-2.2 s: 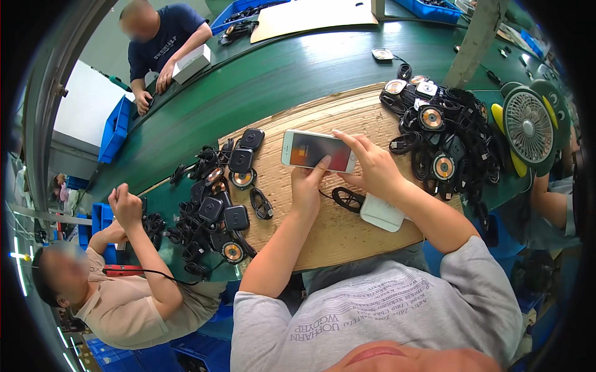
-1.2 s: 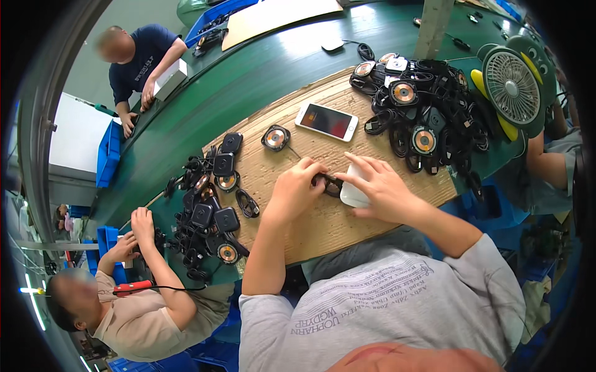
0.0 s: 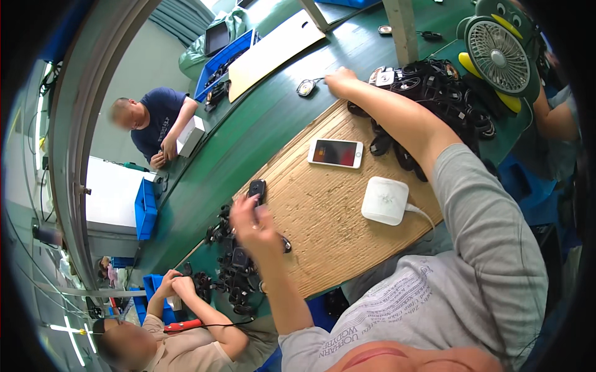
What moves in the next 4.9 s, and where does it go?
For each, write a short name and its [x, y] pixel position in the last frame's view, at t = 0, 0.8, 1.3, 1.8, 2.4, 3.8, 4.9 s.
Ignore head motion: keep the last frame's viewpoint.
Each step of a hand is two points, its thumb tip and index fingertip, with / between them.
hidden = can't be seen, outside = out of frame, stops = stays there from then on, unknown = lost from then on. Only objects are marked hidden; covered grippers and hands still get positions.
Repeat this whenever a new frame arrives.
white smartphone: [335, 153] [335, 153] [335, 153] [335, 153] [335, 153] [288, 179] [300, 189]
white square power adapter: [385, 200] [385, 200] [385, 200] [378, 199] [370, 210] [382, 214] [382, 214]
wireless charger with black cable: [306, 87] [272, 202] [274, 211] [273, 209] [289, 208] [274, 208] hidden
left hand: [260, 211]/[252, 199] [308, 192]/[304, 187] [312, 192]/[312, 184] [317, 203]/[317, 197] [340, 224]/[338, 219] [296, 203]/[282, 187] unknown
right hand: [322, 83]/[321, 86] [319, 184]/[319, 179] [321, 193]/[321, 188] [375, 219]/[354, 197] [375, 231]/[348, 221] [306, 191]/[292, 169] [315, 201]/[290, 177]

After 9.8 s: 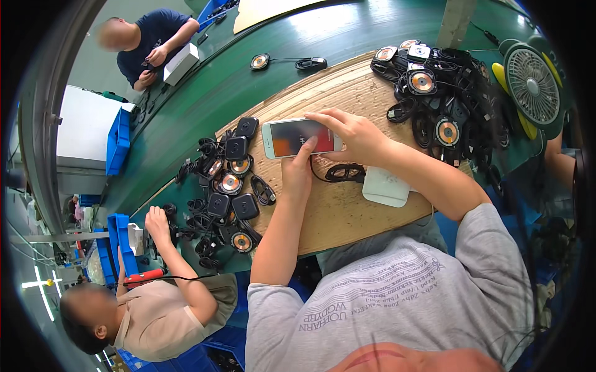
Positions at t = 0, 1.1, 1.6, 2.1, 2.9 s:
white smartphone: [302, 137] [307, 137] [302, 143] [304, 141] [362, 105]
wireless charger with black cable: [260, 61] [245, 71] [331, 77] stops
left hand: [312, 140]/[303, 125] [292, 138]/[290, 133] [290, 142]/[287, 138] [291, 139]/[291, 134] [300, 120]/[312, 117]
right hand: [329, 152]/[307, 115] [289, 73]/[280, 61] [356, 115]/[336, 74] [323, 159]/[302, 119] [368, 122]/[367, 81]

